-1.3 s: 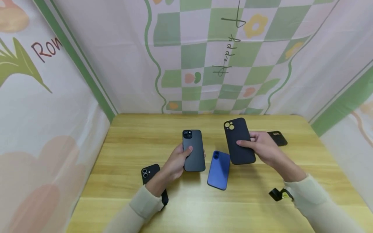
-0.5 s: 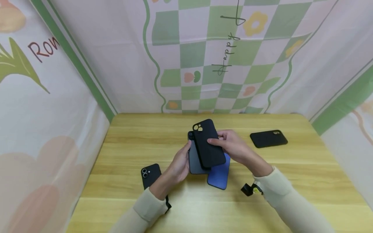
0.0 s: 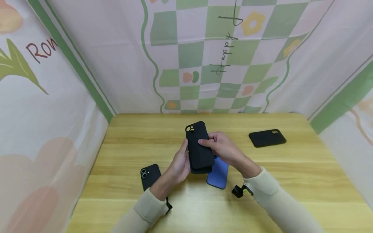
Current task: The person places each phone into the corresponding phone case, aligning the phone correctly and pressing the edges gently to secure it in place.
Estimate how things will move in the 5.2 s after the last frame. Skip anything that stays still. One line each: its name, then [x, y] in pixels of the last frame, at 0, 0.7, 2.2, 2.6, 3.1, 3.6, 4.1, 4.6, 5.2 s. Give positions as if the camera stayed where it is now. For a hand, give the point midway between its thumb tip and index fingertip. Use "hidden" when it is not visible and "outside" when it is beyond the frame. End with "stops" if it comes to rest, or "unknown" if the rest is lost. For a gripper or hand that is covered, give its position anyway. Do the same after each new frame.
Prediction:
black case with diagonal camera holes: [199, 146] [197, 148] [195, 151] [197, 154] [198, 154] stops
left hand: [200, 138] [199, 138] [199, 142] [201, 144] [203, 144] stops
right hand: [205, 141] [203, 145] [213, 133] [209, 131] [207, 135] [207, 136] stops

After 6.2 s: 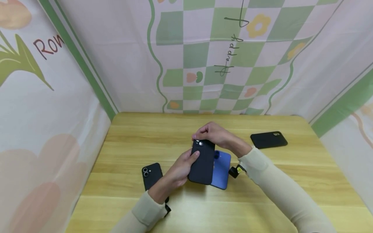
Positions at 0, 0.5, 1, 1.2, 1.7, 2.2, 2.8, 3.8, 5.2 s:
dark gray phone: [202, 161] [202, 161] [196, 152] [194, 150] [195, 150] [194, 150] [189, 142] [195, 158] [191, 147]
black case with diagonal camera holes: [202, 161] [202, 161] [196, 152] [194, 150] [195, 150] [194, 150] [189, 142] [195, 158] [191, 147]
left hand: [209, 149] [208, 148] [200, 142] [198, 141] [200, 143] [199, 146] [193, 140] [197, 149] [190, 140]
right hand: [201, 139] [201, 138] [204, 136] [205, 137] [207, 139] [206, 138] [205, 144] [210, 154] [214, 142]

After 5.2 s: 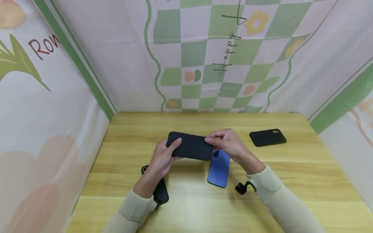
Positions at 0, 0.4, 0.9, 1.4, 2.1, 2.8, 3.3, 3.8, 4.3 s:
dark gray phone: [190, 146] [191, 147] [189, 145] [185, 141] [185, 140] [187, 138] [185, 139] [183, 155] [180, 168]
black case with diagonal camera holes: [190, 146] [191, 147] [189, 145] [185, 141] [185, 140] [187, 138] [185, 139] [183, 155] [180, 168]
left hand: [190, 139] [190, 139] [188, 138] [185, 134] [184, 133] [184, 134] [187, 139] [186, 153] [184, 163]
right hand: [213, 140] [215, 142] [214, 142] [208, 146] [209, 146] [210, 147] [205, 149] [197, 160] [193, 174]

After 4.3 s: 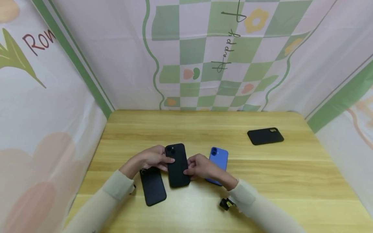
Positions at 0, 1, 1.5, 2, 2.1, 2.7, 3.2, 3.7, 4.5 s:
left hand: [182, 161] [177, 164] [176, 161] [186, 147] [190, 147] [209, 158] [223, 164] [225, 167] [221, 164]
right hand: [192, 172] [191, 172] [193, 167] [230, 136] [241, 134] [278, 138] [275, 131] [265, 136] [263, 136]

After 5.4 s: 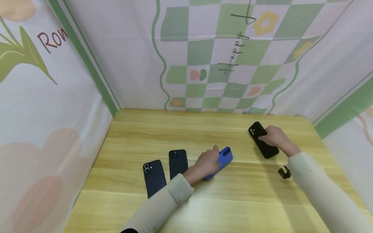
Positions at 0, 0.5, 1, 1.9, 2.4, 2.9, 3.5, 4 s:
blue phone: [218, 164] [213, 154] [209, 150] [212, 152] [215, 153] [213, 152] [213, 153] [216, 156]
black case with vertical camera holes: [263, 140] [261, 138] [248, 133] [222, 140] [214, 144] [211, 145] [213, 150] [216, 156]
left hand: [226, 158] [221, 149] [217, 142] [215, 134] [216, 136] [215, 138] [217, 140] [222, 145]
right hand: [270, 139] [266, 139] [253, 130] [226, 137] [219, 141] [219, 143] [225, 129] [221, 136]

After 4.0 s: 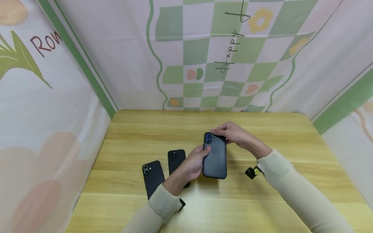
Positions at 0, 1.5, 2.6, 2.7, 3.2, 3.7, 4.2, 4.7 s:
blue phone: [215, 155] [214, 156] [213, 154] [212, 153] [209, 148] [208, 147] [207, 145] [211, 151]
black case with vertical camera holes: [215, 155] [214, 156] [213, 154] [212, 153] [209, 148] [208, 147] [207, 145] [211, 151]
left hand: [221, 144] [221, 146] [219, 144] [218, 143] [212, 138] [212, 137] [211, 136] [209, 141]
right hand: [219, 135] [225, 137] [225, 139] [224, 139] [220, 141] [221, 142] [219, 148] [224, 151]

